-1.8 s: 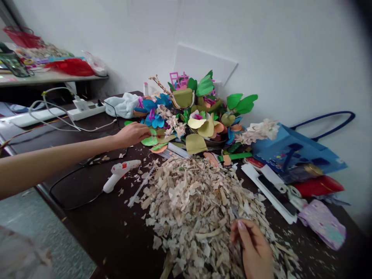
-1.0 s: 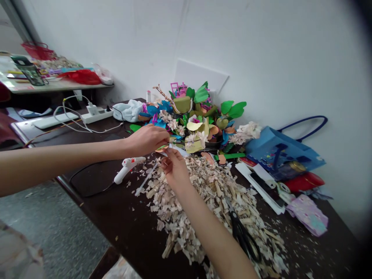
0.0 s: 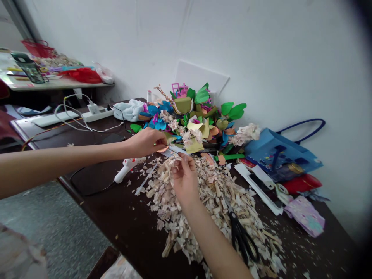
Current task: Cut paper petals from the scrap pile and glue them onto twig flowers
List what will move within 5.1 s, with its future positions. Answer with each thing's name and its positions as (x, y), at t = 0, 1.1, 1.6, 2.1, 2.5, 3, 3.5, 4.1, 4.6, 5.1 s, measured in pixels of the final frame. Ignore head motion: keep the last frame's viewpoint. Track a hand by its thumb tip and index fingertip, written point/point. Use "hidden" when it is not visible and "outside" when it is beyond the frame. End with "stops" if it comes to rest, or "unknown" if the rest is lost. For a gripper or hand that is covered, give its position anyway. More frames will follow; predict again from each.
twig with pale paper flowers: (189, 138) (176, 131) (173, 134) (168, 141) stops
left hand: (165, 146)/(164, 148) (157, 137)/(156, 139) (156, 137)/(154, 140) (153, 141)/(152, 143) (150, 137)/(144, 136) (191, 190)/(194, 187) (240, 232)/(236, 223) (218, 207)/(219, 215) (217, 212)/(216, 213) (220, 223)/(215, 227)
right hand: (184, 156)/(184, 158) (200, 192)/(194, 201) (224, 196)/(220, 202) (222, 195)/(218, 202) (225, 198)/(220, 204) (230, 201)/(220, 209) (259, 219)/(226, 207) (265, 219)/(238, 207) (256, 215)/(256, 226) (223, 228)/(218, 232)

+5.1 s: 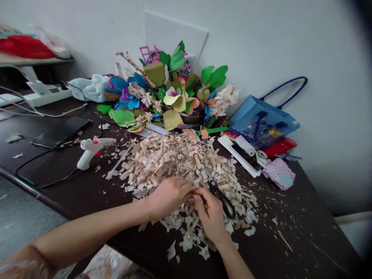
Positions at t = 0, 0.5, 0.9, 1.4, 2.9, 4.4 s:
black-handled scissors: (216, 191) (216, 191) (216, 191) (216, 191) (226, 190) (265, 182)
left hand: (193, 193)/(189, 197) (192, 193)/(187, 201) (196, 201)/(195, 199) (196, 204)/(193, 206) (195, 203)/(193, 207) (195, 200)/(191, 203)
right hand: (195, 197)/(191, 201) (203, 194)/(202, 201) (213, 185)/(214, 189) (222, 198)/(226, 197) (231, 201)/(234, 204) (252, 185)/(247, 190)

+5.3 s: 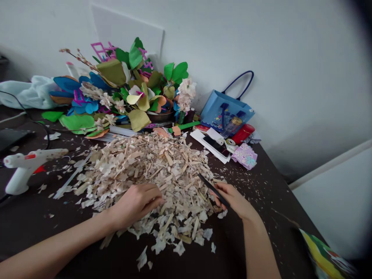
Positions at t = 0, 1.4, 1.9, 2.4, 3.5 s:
black-handled scissors: (214, 191) (230, 184) (218, 196) (217, 188) (205, 198)
right hand: (211, 188)/(214, 196) (230, 185)/(231, 194) (220, 198)/(223, 205) (219, 191)/(221, 197) (211, 203)/(216, 207)

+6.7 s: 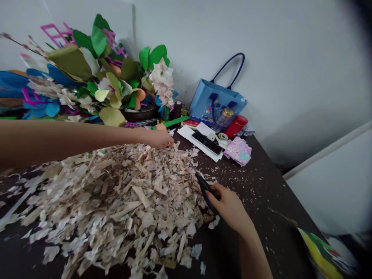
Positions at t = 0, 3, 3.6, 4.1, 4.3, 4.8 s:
black-handled scissors: (203, 185) (207, 184) (201, 186) (195, 185) (189, 185) (182, 188)
pale paper scrap: hidden (180, 144) (164, 164) (154, 185) (161, 202) (160, 209)
left hand: (167, 145)/(169, 145) (178, 143)/(176, 143) (159, 163)/(157, 165) (143, 187)/(148, 184) (145, 203)/(156, 201) (147, 216)/(155, 214)
right hand: (206, 191)/(210, 198) (210, 190)/(214, 197) (203, 193)/(206, 198) (193, 196)/(196, 199) (176, 208)/(181, 198) (165, 211)/(173, 200)

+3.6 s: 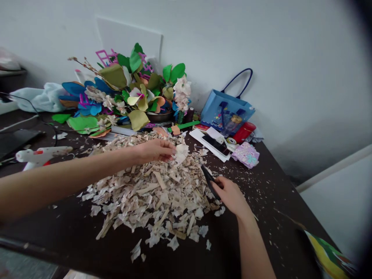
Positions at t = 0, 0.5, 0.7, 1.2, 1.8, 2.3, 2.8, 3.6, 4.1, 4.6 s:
black-handled scissors: (209, 177) (205, 170) (200, 169) (194, 173) (192, 175) (188, 178) (185, 179) (185, 178) (193, 175) (196, 175)
pale paper scrap: (181, 153) (173, 166) (178, 179) (176, 187) (173, 189) (171, 189) (169, 196) (167, 186) (169, 185) (171, 184)
left hand: (177, 152)/(174, 153) (165, 166)/(169, 165) (166, 179)/(174, 178) (166, 190)/(172, 190) (169, 191)/(172, 178) (168, 193)/(174, 178) (170, 187)/(171, 185) (167, 179)/(166, 181) (167, 181)/(164, 180) (167, 181)/(164, 178)
right hand: (211, 183)/(213, 188) (203, 177)/(205, 183) (190, 183)/(193, 180) (180, 188)/(186, 183) (176, 193)/(183, 185) (174, 197)/(180, 188) (172, 199)/(178, 189) (172, 198)/(177, 189) (177, 192)/(184, 185) (180, 189)/(186, 183)

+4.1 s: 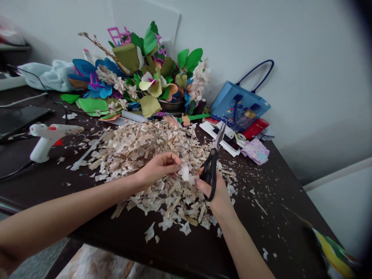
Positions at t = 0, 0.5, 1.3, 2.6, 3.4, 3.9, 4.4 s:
pale paper scrap: (186, 171) (188, 170) (187, 171) (186, 173) (186, 176) (185, 178) (186, 179)
left hand: (184, 167)/(180, 166) (184, 166)/(180, 164) (187, 174)/(184, 164) (186, 176)/(183, 161) (186, 178)/(185, 166) (187, 180)/(186, 169) (187, 180)/(187, 172)

